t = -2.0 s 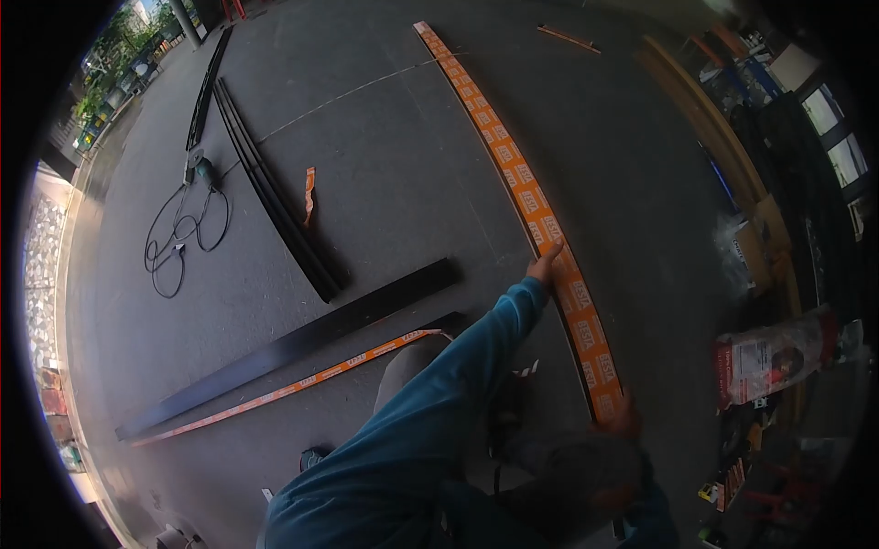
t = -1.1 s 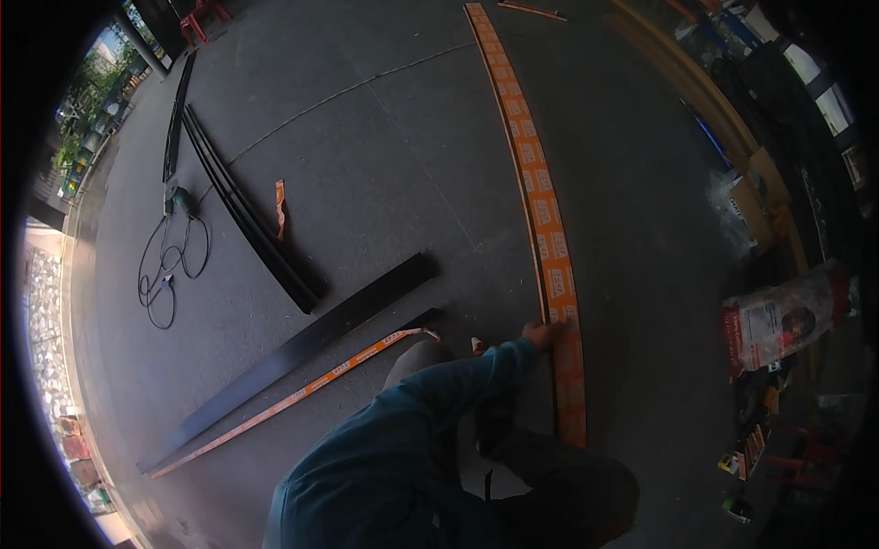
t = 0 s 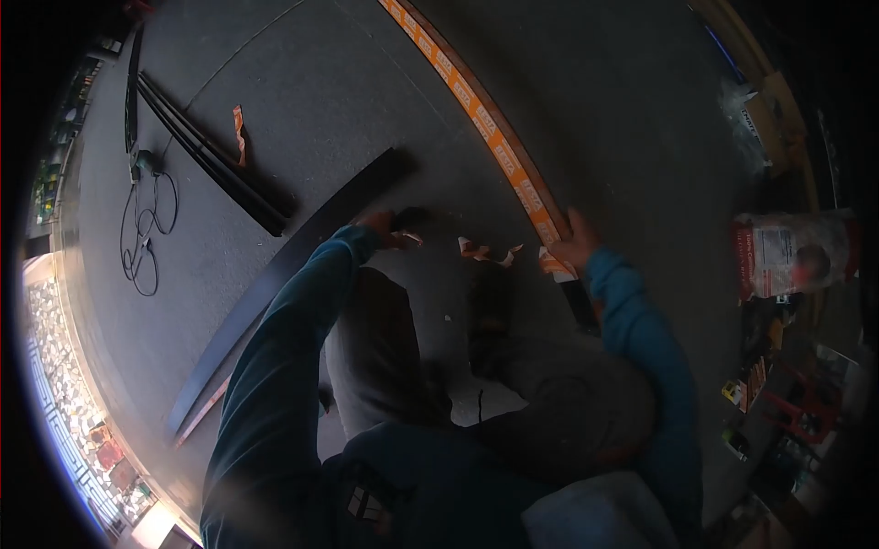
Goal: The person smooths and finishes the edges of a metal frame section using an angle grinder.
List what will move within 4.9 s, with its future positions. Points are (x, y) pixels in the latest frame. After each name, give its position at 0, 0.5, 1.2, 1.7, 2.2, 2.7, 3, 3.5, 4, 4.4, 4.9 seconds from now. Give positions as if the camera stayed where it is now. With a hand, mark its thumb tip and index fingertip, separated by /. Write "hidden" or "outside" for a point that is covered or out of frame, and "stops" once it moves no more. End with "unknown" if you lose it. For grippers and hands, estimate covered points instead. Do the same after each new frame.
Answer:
long metal profile with orange film: (474, 103) (423, 112) (435, 165) (437, 191) (445, 197) (445, 203) (445, 206) (441, 208) (434, 211) (419, 212) (422, 223)
shorter black metal profile with orange edge: (220, 390) (222, 408) (256, 406) (247, 408) (246, 411) (247, 413) (247, 414) (246, 414) (246, 413) (249, 410) (263, 405)
left hand: (405, 235)/(393, 208) (407, 285)/(422, 251) (447, 335)/(451, 296) (443, 333)/(451, 299) (444, 332)/(450, 301) (449, 339)/(453, 306) (448, 340)/(454, 307) (452, 340)/(458, 307) (451, 341)/(458, 311) (458, 339)/(460, 308) (475, 329)/(481, 312)
right hand: (550, 243)/(568, 216) (462, 189)/(456, 179) (465, 253)/(455, 222) (456, 260)/(448, 232) (461, 259)/(460, 247) (461, 267)/(459, 253) (460, 268)/(457, 250) (457, 270)/(455, 250) (454, 276)/(448, 255) (450, 281)/(440, 253) (448, 282)/(441, 257)

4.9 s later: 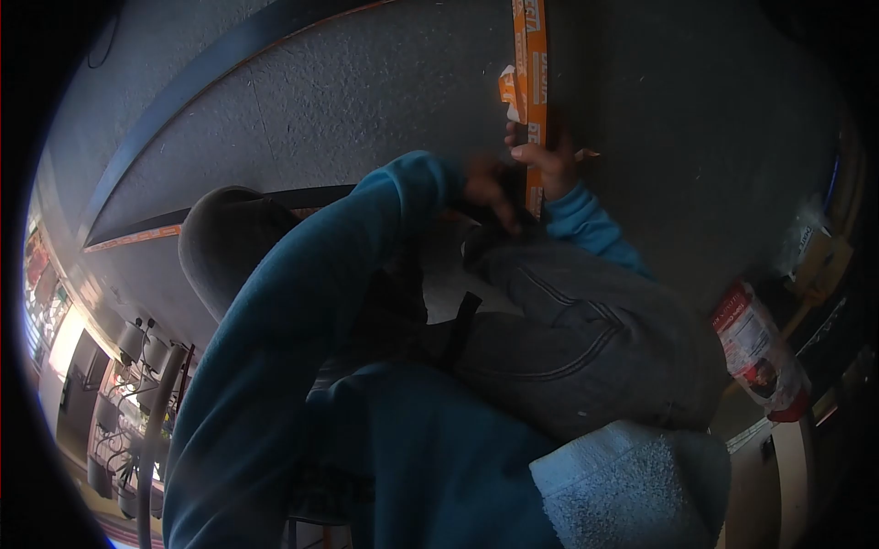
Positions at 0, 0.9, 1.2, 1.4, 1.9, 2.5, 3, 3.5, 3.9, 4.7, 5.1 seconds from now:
long metal profile with orange film: (532, 55) (538, 54) (539, 52) (536, 51) (529, 58) (521, 48) outside hidden hidden outside (510, 13)
shorter black metal profile with orange edge: (172, 225) (177, 222) (178, 213) (179, 209) (174, 212) (174, 208) (174, 200) (131, 237) (136, 234) (239, 173) (258, 166)
left hand: (513, 229)/(520, 204) (512, 225)/(520, 193) (513, 215)/(521, 185) (512, 211)/(521, 180) (512, 192)/(524, 166) (499, 184)/(503, 159) (483, 169)/(485, 149) (509, 170)/(494, 144) (488, 154)/(499, 127) (478, 154)/(471, 117) (456, 154)/(464, 127)
right hand: (518, 150)/(522, 110) (538, 112)/(520, 107) (540, 98)/(521, 93) (539, 94)/(522, 89) (535, 96)/(521, 97) (517, 94)/(509, 84) (491, 106)/(507, 86) (500, 106)/(522, 101) (495, 103)/(525, 103) (526, 131)/(513, 114) (515, 123)/(504, 111)

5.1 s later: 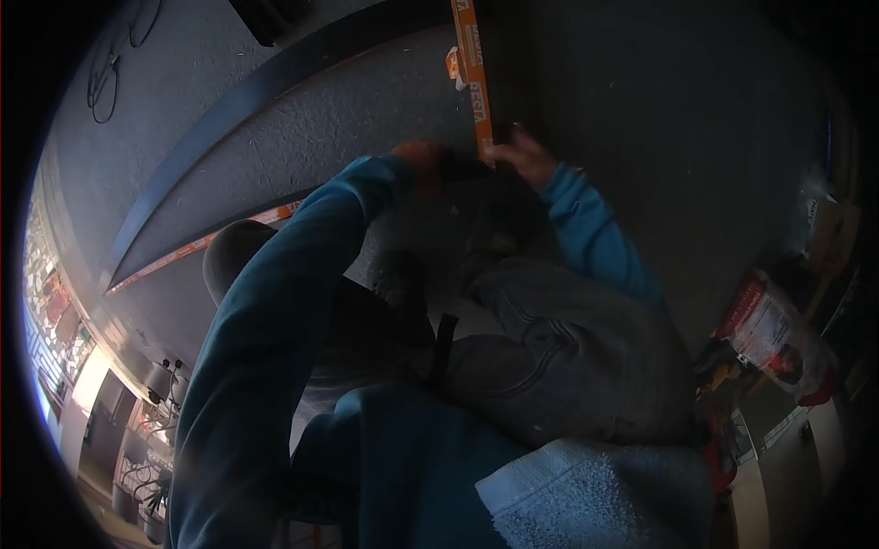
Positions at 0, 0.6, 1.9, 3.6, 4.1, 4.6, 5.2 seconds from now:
long metal profile with orange film: (468, 44) (485, 39) (472, 44) outside stops
shorter black metal profile with orange edge: (264, 215) (243, 220) (199, 245) (171, 276) (179, 275) (187, 275) (177, 273)
left hand: (440, 187)/(446, 160) (472, 188)/(457, 162) (462, 141)/(436, 121) (515, 190)/(514, 164) unknown
right hand: (487, 150)/(478, 139) (467, 105)/(465, 114) (504, 169)/(502, 154) unknown

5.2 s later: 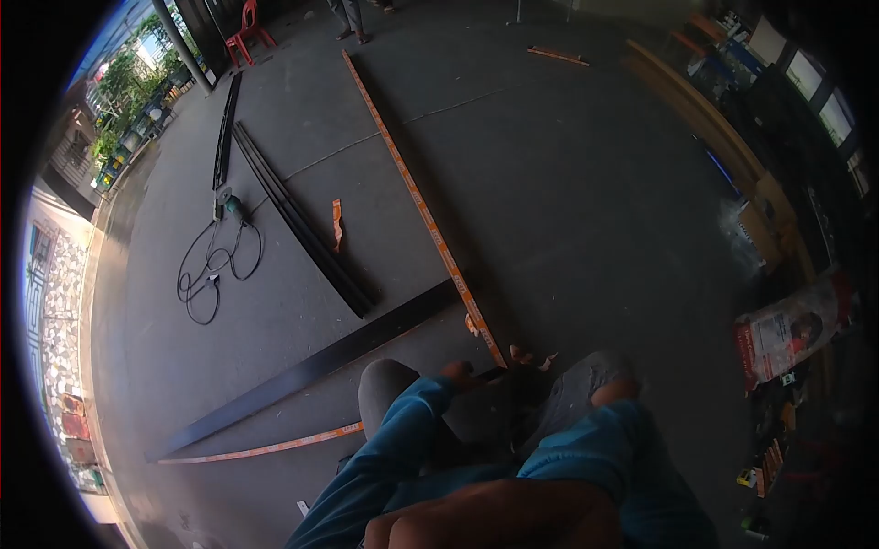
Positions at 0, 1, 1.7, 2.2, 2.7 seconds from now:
shorter black metal profile with orange edge: (302, 441) (296, 441) (300, 440) (285, 438) (280, 442)
left hand: (486, 383)/(471, 371) (497, 377)/(485, 368) (511, 361)/(508, 354) (497, 373)/(493, 364) (480, 375)/(477, 366)
right hand: outside outside outside/(345, 519) (467, 426)/(458, 401) (432, 414)/(412, 397)

